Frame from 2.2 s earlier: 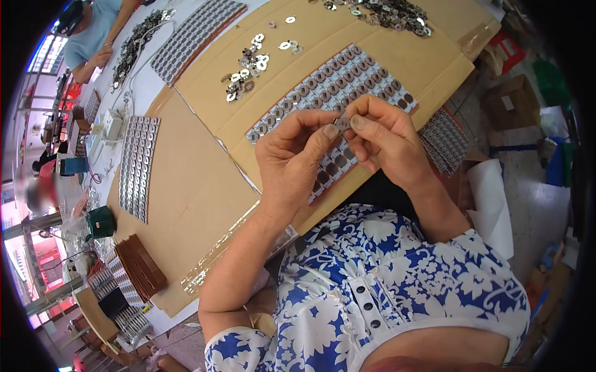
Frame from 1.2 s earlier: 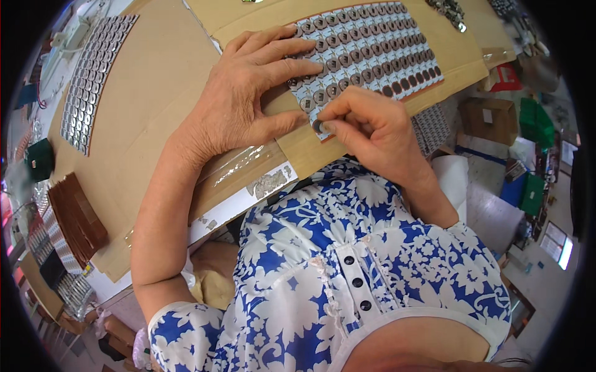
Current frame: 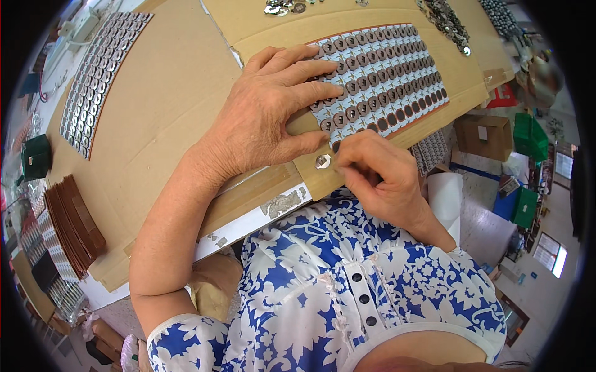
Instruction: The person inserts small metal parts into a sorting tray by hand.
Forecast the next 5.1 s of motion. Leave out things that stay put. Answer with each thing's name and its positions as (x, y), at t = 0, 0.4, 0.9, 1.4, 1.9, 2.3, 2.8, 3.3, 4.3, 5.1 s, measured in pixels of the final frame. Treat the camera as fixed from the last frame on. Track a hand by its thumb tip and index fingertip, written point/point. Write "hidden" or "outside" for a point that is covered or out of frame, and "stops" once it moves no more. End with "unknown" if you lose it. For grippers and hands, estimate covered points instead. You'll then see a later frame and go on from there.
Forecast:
small oval metal plate: (323, 162) (319, 168) (346, 147) (341, 146) (337, 143) (359, 151) stops
small oval metal plate: hidden hidden hidden hidden hidden (385, 32) (387, 27) (363, 139) (359, 140) (368, 147)
right hand: (346, 167)/(342, 158) (336, 166)/(330, 161) (355, 154)/(344, 143) (346, 149)/(346, 140) (346, 148)/(347, 141) (383, 34)/(380, 31) (389, 27)/(382, 29) (367, 134)/(363, 126) (367, 139)/(361, 134) (385, 76)/(379, 65)

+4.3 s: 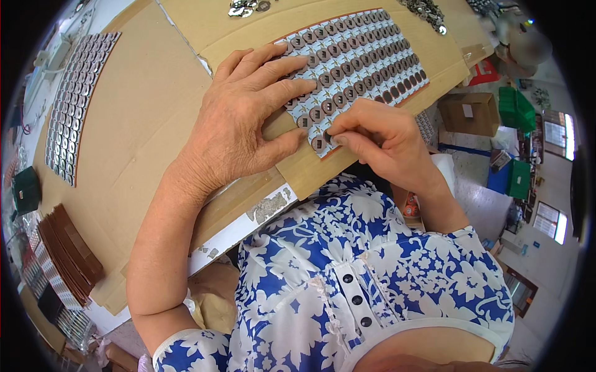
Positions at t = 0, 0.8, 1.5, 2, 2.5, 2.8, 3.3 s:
small oval metal plate: hidden hidden (359, 103) (348, 134) (346, 135) (359, 144) (359, 144)
left hand: (285, 133)/(309, 85) (291, 141)/(316, 97) (296, 138)/(322, 94) (292, 139)/(321, 95) (295, 141)/(319, 96) (297, 148)/(320, 104) (309, 153)/(336, 107)
right hand: (344, 133)/(335, 129) (355, 64)/(349, 54) (360, 94)/(351, 89) (352, 137)/(350, 126) (353, 142)/(351, 131) (366, 103)/(361, 86) outside

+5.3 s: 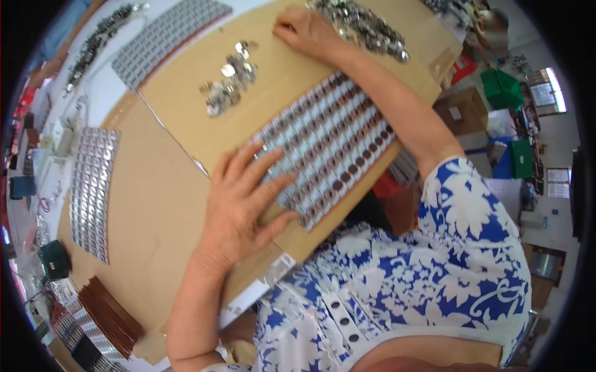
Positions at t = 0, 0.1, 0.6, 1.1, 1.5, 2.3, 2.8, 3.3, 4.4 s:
small oval metal plate: (277, 33) (285, 52) (329, 184) (317, 185) (319, 185) (319, 194) stops
small oval metal plate: hidden hidden hidden hidden hidden hidden (299, 57) (308, 128) (330, 185)
left hand: (287, 216)/(288, 179) (287, 213)/(290, 176) (274, 214)/(283, 184) (289, 221)/(301, 196) (290, 223)/(301, 197) (290, 232)/(302, 188) unknown
right hand: (279, 26)/(277, 24) (288, 19)/(293, 18) (334, 184)/(335, 185) (324, 186)/(324, 181) (328, 186)/(323, 181) (255, 88)/(252, 70) (302, 57)/(297, 55) (317, 115)/(302, 113) (338, 182)/(332, 178)

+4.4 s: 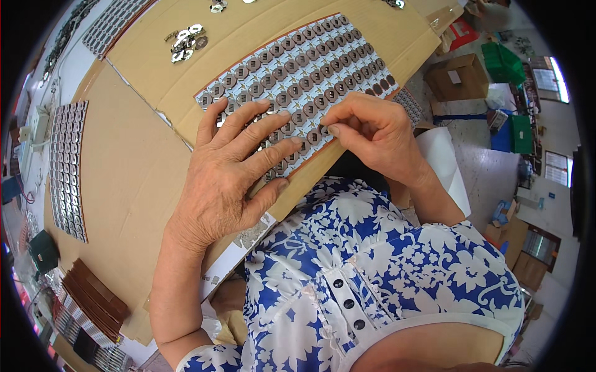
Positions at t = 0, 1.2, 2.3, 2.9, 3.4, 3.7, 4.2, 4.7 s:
small oval metal plate: hidden outside (338, 125) (330, 126) (330, 125) (336, 145) stops
small oval metal plate: hidden hidden hidden hidden hidden hidden outside (335, 7)
left hand: (274, 182)/(296, 145) (277, 188)/(296, 151) (284, 192)/(302, 137) (293, 191)/(301, 139) (286, 178)/(299, 136) (281, 181)/(293, 145) (284, 202)/(286, 161) (282, 193)/(267, 153)
right hand: (335, 129)/(328, 124) outside (341, 116)/(323, 100) (343, 125)/(338, 111) (341, 127)/(332, 118) (336, 100)/(327, 91) outside (359, 13)/(357, 3)

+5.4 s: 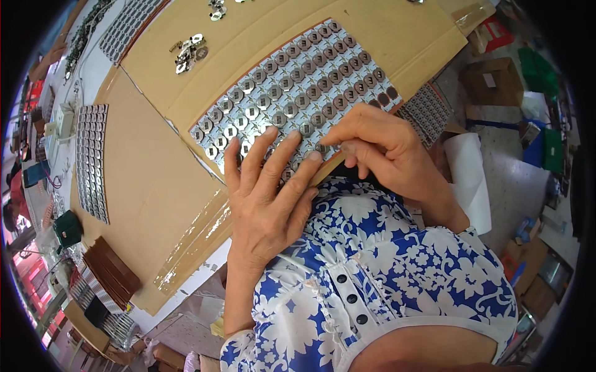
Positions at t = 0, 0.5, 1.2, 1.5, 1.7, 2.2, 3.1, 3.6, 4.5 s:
small oval metal plate: (335, 149) (333, 144) (330, 137) (338, 141) (338, 141) (338, 141) (338, 141) hidden hidden
small oval metal plate: hidden hidden hidden hidden outside (358, 11) (357, 93) (338, 138) (339, 137)
left hand: (308, 190)/(315, 156) (304, 181)/(315, 150) (300, 182)/(317, 150) (304, 190)/(318, 162) (310, 184)/(319, 156) (306, 180)/(311, 155) (301, 189)/(306, 160) (307, 182)/(320, 148) (310, 182)/(328, 147)
right hand: (345, 146)/(331, 137) (332, 135)/(316, 125) (343, 137)/(346, 133) (327, 52)/(329, 49) outside (374, 17)/(367, 16) (367, 98)/(359, 102) (343, 133)/(323, 119) (351, 139)/(348, 135)

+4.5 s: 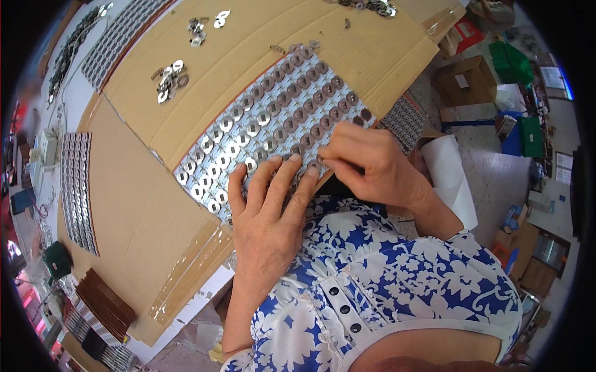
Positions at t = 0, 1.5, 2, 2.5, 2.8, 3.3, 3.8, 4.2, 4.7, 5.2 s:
small oval metal plate: hidden (345, 121) (330, 152) (328, 153) (325, 153) (325, 158) (325, 158) (325, 158) hidden hidden
small oval metal plate: hidden hidden hidden hidden hidden hidden (313, 52) (329, 77) (317, 167) (318, 180)
left hand: (296, 205)/(312, 170) (290, 206)/(307, 173) (299, 197)/(314, 161) (301, 200)/(314, 163) (299, 205)/(314, 165) (295, 206)/(311, 165) (293, 211)/(311, 173) (291, 207)/(306, 172) (301, 177)/(293, 165) (295, 180)/(308, 192)
right hand: (333, 160)/(330, 156) (347, 124)/(337, 116) (334, 144)/(328, 138) (337, 154)/(329, 148) (335, 155)/(328, 146) (334, 137)/(327, 128) (321, 39)/(320, 34) (335, 84)/(323, 70) (328, 170)/(304, 127) (329, 175)/(319, 174)

